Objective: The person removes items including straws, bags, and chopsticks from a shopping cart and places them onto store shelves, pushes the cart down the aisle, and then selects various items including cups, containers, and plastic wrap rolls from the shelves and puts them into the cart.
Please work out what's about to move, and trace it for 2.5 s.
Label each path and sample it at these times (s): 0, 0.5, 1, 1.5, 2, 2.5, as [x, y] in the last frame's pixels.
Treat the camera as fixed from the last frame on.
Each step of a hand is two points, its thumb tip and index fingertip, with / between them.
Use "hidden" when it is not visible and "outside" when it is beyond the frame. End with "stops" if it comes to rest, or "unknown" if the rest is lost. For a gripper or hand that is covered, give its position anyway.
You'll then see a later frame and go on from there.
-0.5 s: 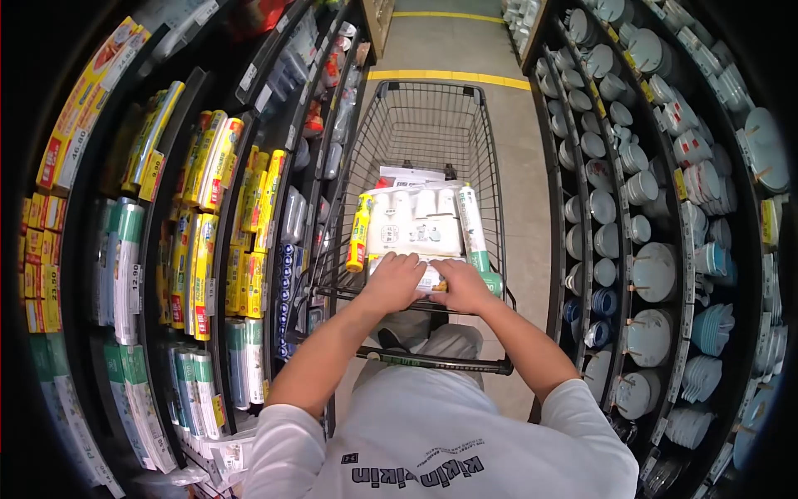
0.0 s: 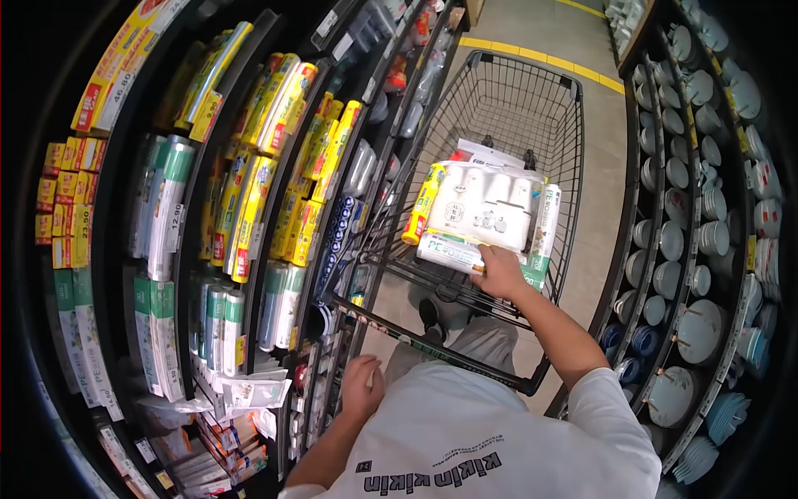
black wire shopping cart: [493, 200] [443, 245] [391, 287] [384, 335] [431, 397] [426, 421]
white and green plastic wrap roll: [474, 259] [488, 251] stops
flat white plastic packet: [256, 392] [256, 392] [256, 392] [256, 392] [253, 391] [257, 428]
left hand: [378, 369]/[379, 362] [362, 410]/[365, 407] [350, 411]/[353, 408] [278, 414]/[273, 413] [254, 399]/[255, 396] [254, 437]/[255, 424]
right hand: [475, 277]/[482, 247] [439, 346]/[451, 317] [426, 355]/[441, 353] [414, 388]/[427, 385] [414, 432]/[425, 429] [417, 450]/[427, 445]

